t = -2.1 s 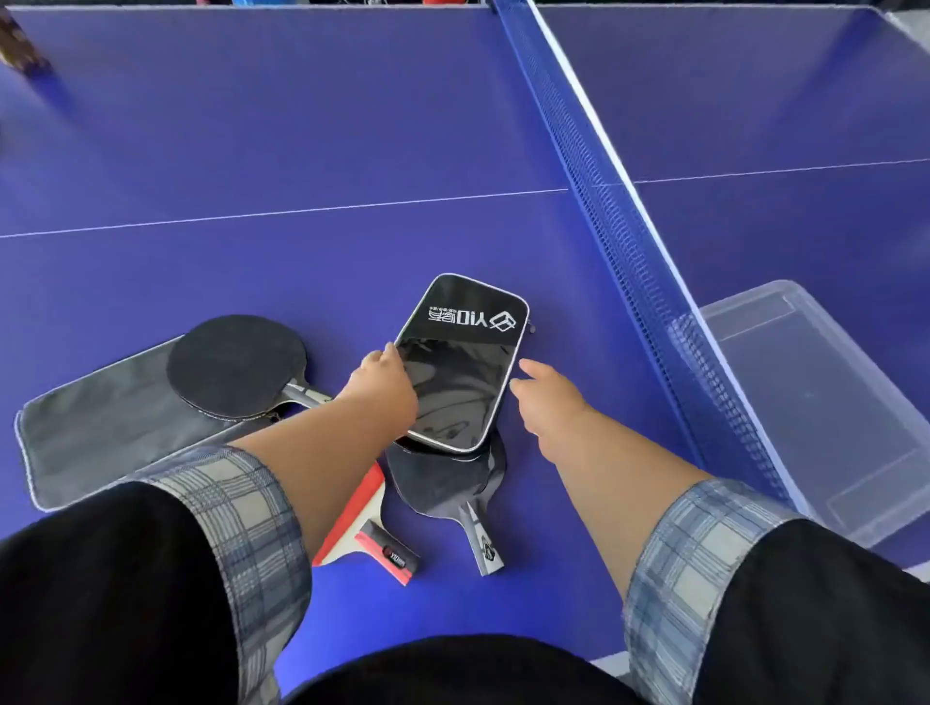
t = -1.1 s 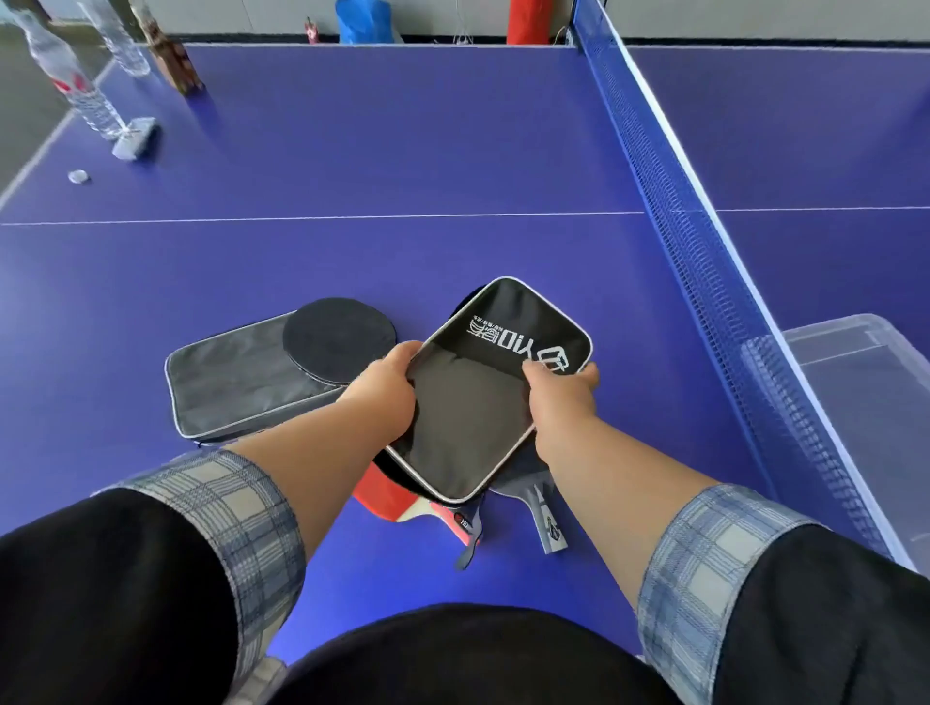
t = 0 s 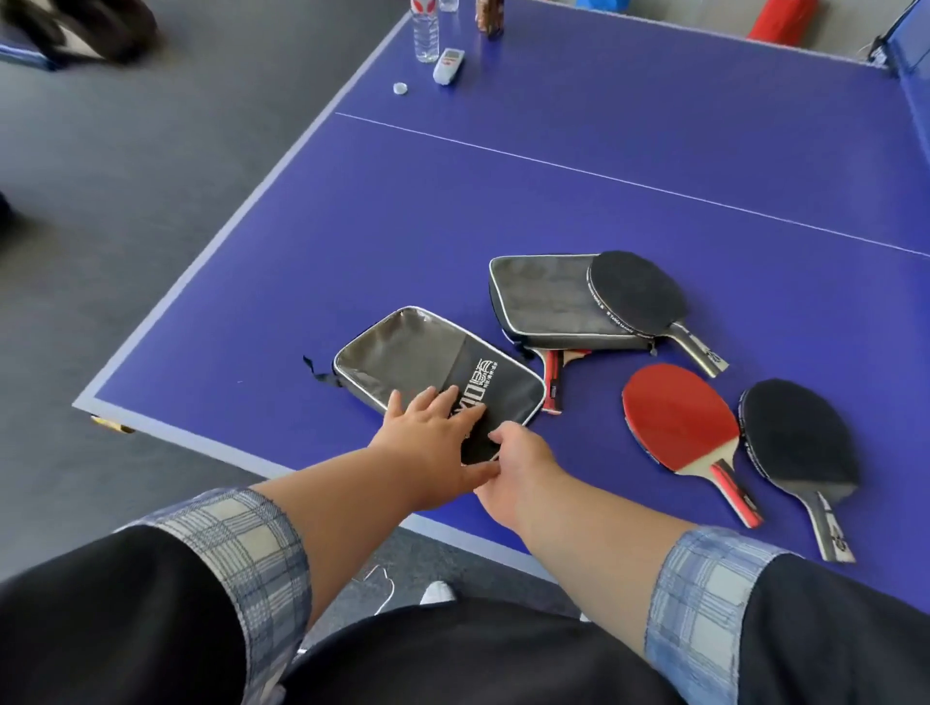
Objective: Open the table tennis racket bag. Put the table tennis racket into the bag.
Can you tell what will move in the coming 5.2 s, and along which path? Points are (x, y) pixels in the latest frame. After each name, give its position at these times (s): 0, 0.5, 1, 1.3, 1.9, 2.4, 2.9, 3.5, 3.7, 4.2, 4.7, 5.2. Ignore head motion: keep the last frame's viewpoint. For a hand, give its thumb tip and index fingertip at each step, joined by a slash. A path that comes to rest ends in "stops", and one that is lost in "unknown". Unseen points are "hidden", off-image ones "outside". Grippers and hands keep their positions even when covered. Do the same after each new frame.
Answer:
black racket bag with clear window and white logo: (436, 378) (393, 382) (408, 377) (383, 347) (345, 367) (337, 379) (346, 364) stops
black table tennis racket with gray handle: (802, 454) (802, 454) (802, 454) (802, 454) (802, 454) (802, 454) (802, 454) (802, 454) (808, 449) (798, 435) (634, 363) (393, 331)
left hand: (499, 459)/(480, 401) (378, 480)/(406, 424) (405, 471)/(412, 398) (400, 445)/(367, 341) (253, 455)/(222, 401) (303, 466)/(314, 415) (510, 426)/(519, 383) (688, 477)/(683, 439) (731, 477)/(722, 449) (781, 438)/(737, 412) (607, 368)/(599, 368) (351, 355)/(354, 346)
right hand: (487, 441)/(472, 424) (467, 423)/(458, 420) (440, 410)/(443, 406) (373, 366)/(368, 368) (294, 468)/(275, 424) (321, 458)/(316, 415) (585, 459)/(604, 425) (819, 537)/(815, 526) (818, 526)/(851, 522) (806, 491)/(816, 506) (653, 433)/(676, 442) (409, 383)/(432, 391)

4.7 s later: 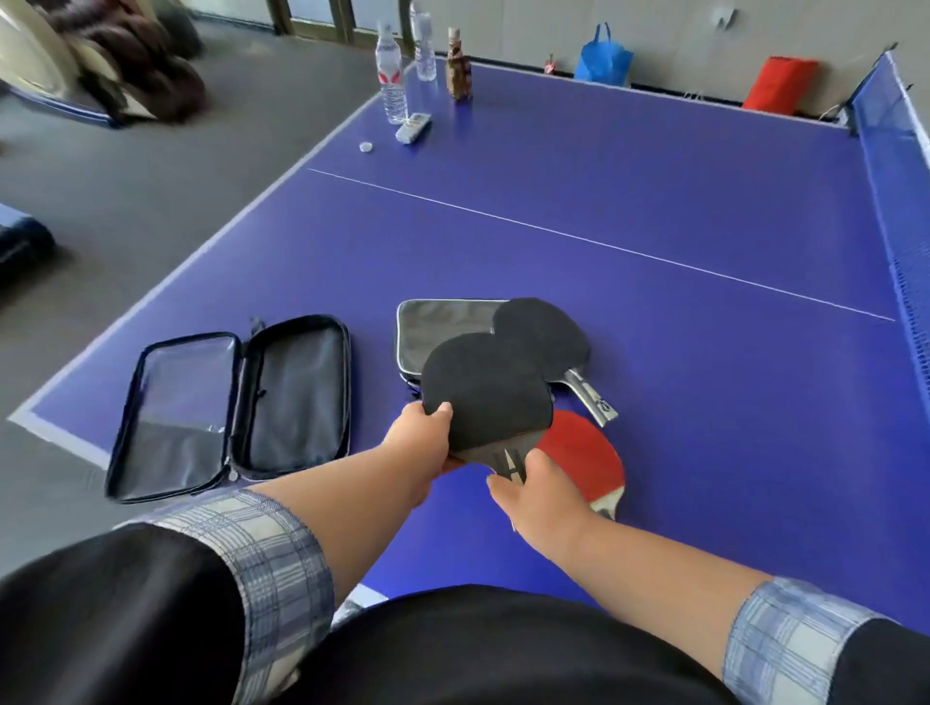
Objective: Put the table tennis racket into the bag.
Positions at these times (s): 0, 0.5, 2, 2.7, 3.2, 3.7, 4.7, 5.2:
black table tennis racket with gray handle: (488, 404) (285, 365) (295, 384) stops
red table tennis racket with red and black handle: (584, 459) (584, 459) (584, 459) (559, 470) (516, 459) (376, 418) (302, 377) (314, 372)
left hand: (451, 407)/(453, 408) (232, 384)/(245, 376) (293, 399)/(270, 375) (525, 466)/(508, 459) (481, 443)/(471, 434) (332, 411)/(324, 405) (262, 367)/(263, 364) (266, 362)/(274, 346)
right hand: (490, 475)/(514, 486) (278, 413)/(303, 422) (379, 443)/(383, 430) (584, 464)/(608, 444) (549, 436)/(551, 445) (422, 408)/(411, 413) (311, 393)/(351, 372) (323, 386)/(344, 373)

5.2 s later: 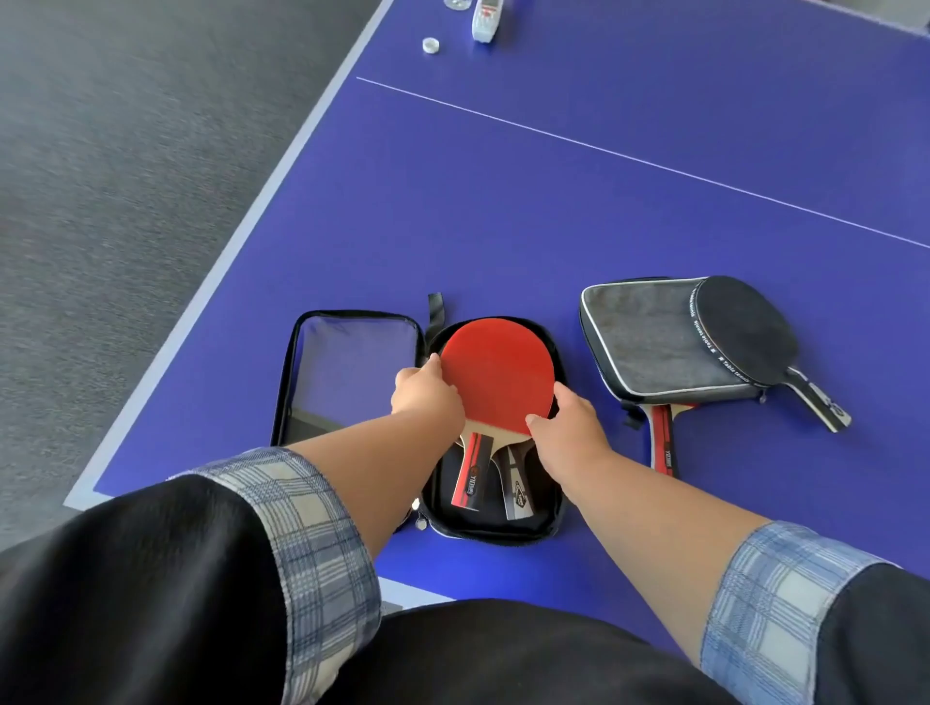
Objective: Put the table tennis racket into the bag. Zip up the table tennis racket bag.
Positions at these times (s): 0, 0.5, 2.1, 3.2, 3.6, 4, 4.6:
black racket bag with clear window and white logo: (423, 414) (430, 418) (529, 429) (507, 412) (504, 412) (499, 424) (485, 430)
left hand: (443, 386)/(431, 357) (326, 406)/(313, 374) (549, 443)/(562, 425) (548, 418)/(570, 389) (553, 425)/(566, 386) (537, 438)/(560, 400) (538, 388)/(530, 353)
right hand: (530, 414)/(538, 390) (403, 454)/(401, 394) (595, 544)/(590, 547) (470, 516)/(462, 524) (535, 545)/(541, 568) (625, 533)/(631, 538) (584, 466)/(586, 470)

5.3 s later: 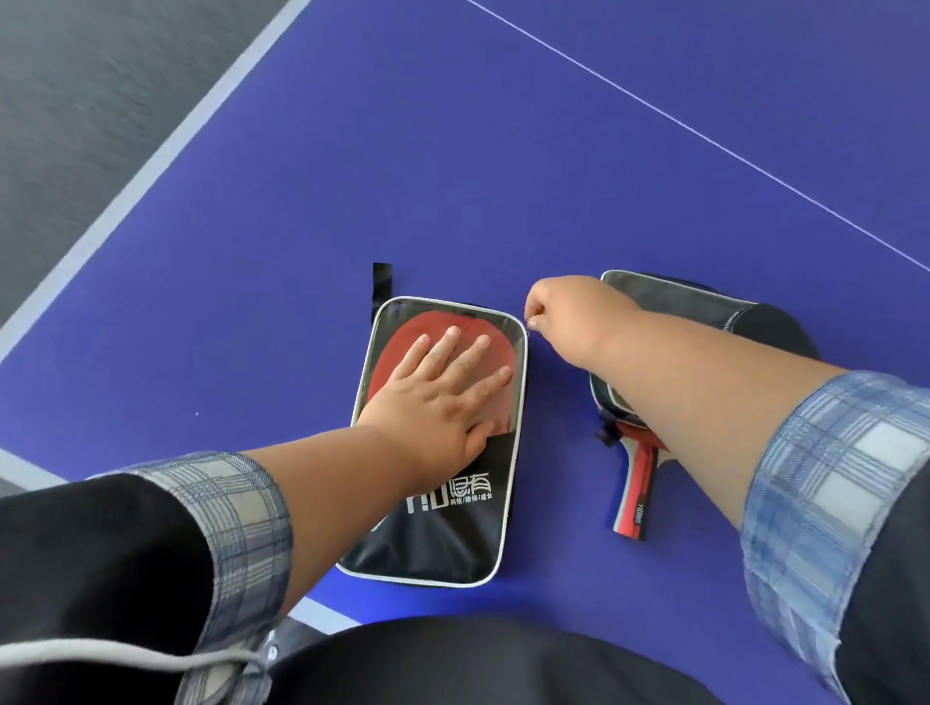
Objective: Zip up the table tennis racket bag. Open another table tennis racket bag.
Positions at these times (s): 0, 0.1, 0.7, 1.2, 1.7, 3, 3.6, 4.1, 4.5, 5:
black racket bag with clear window and white logo: (439, 440) (441, 441) (446, 442) (443, 446) (441, 450) (573, 538) outside outside outside outside
red table tennis racket with red and black handle: (443, 371) (443, 371) (443, 371) (443, 371) (443, 371) (647, 494) outside outside outside outside
left hand: (495, 418)/(503, 363) (495, 418)/(505, 363) (489, 414)/(503, 358) (446, 414)/(462, 358) (447, 415)/(464, 361) (641, 482)/(557, 434) outside outside outside outside
right hand: (539, 316)/(536, 320) (535, 312)/(530, 323) (463, 273)/(449, 263) (457, 286)/(464, 291) (392, 274)/(393, 285) (636, 672)/(736, 592) outside outside outside outside

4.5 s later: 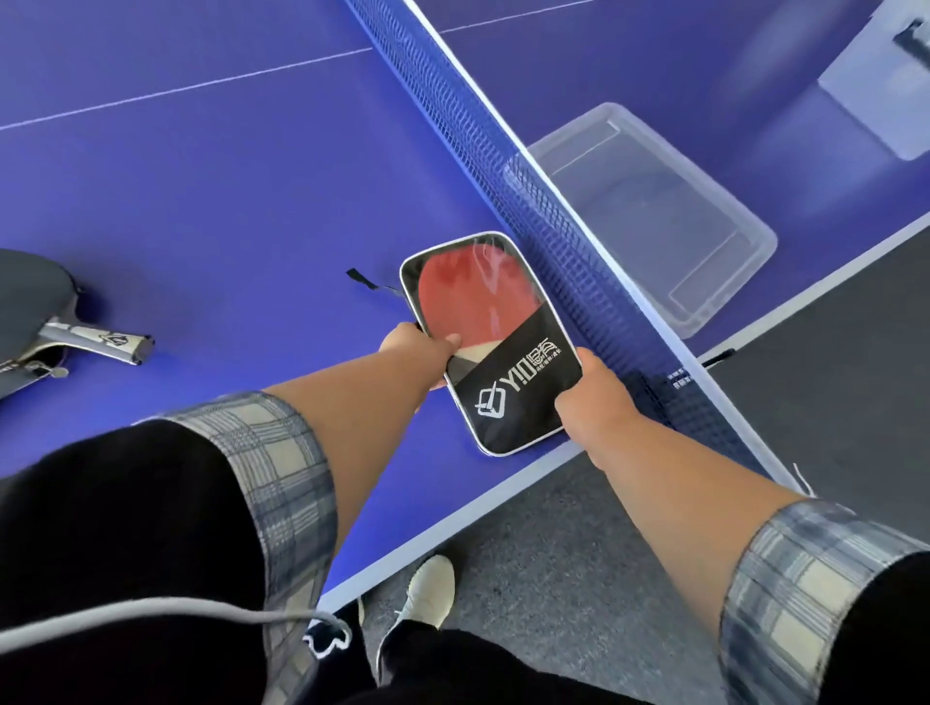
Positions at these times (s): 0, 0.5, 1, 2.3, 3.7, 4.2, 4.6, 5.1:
black racket bag with clear window and white logo: (494, 342) (488, 321) stops
gray racket bag with white piping: (26, 371) (26, 371) (26, 371) outside outside outside outside outside
left hand: (454, 333)/(446, 340) (298, 375)/(272, 337) outside outside outside outside outside outside
right hand: (574, 400)/(563, 357) (420, 359)/(442, 302) (32, 407)/(58, 351) (18, 371)/(96, 337) outside outside outside outside

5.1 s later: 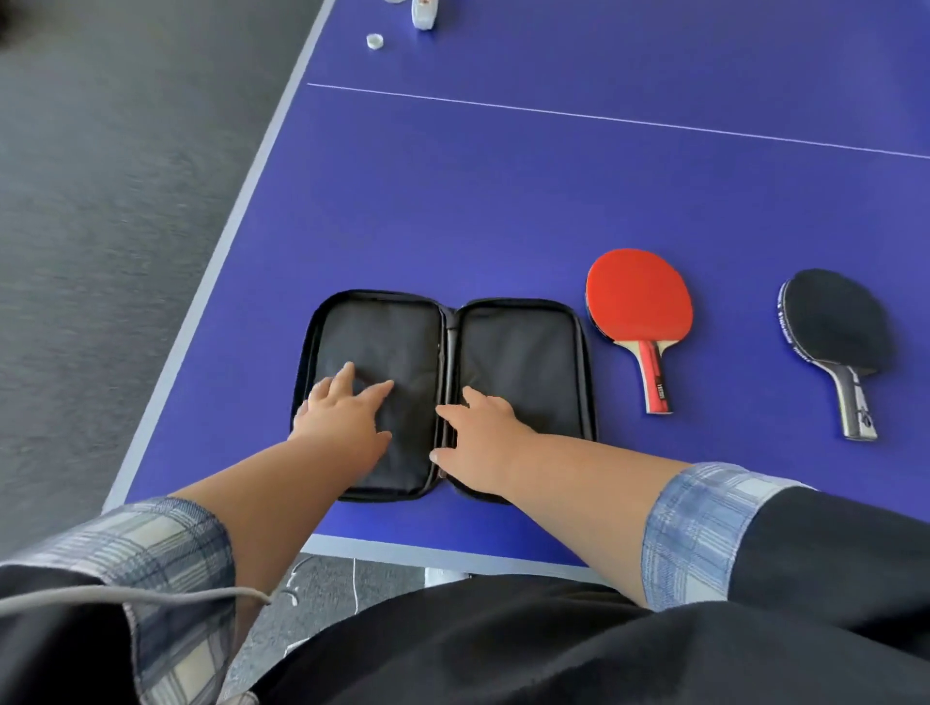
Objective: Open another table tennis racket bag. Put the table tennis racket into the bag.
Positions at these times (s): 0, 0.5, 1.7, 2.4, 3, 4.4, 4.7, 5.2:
black table tennis racket with gray handle: (837, 333) (837, 333) (837, 333) (837, 333) (837, 333) (669, 317) (547, 350) (521, 366)
red table tennis racket with red and black handle: (639, 308) (639, 308) (528, 345) (519, 369) (533, 359) stops
left hand: (387, 430)/(387, 378) (576, 373)/(580, 345) (485, 349)/(466, 346) (480, 379)/(455, 375) (535, 369)/(496, 339) (645, 309)/(620, 301) (507, 358)/(502, 355) (481, 374)/(452, 352)
right hand: (433, 449)/(440, 403) (663, 377)/(686, 360) (557, 369)/(576, 332) (535, 399)/(579, 347) (742, 373)/(754, 345) (720, 328)/(718, 316) (600, 364)/(602, 342) (564, 385)/(574, 356)

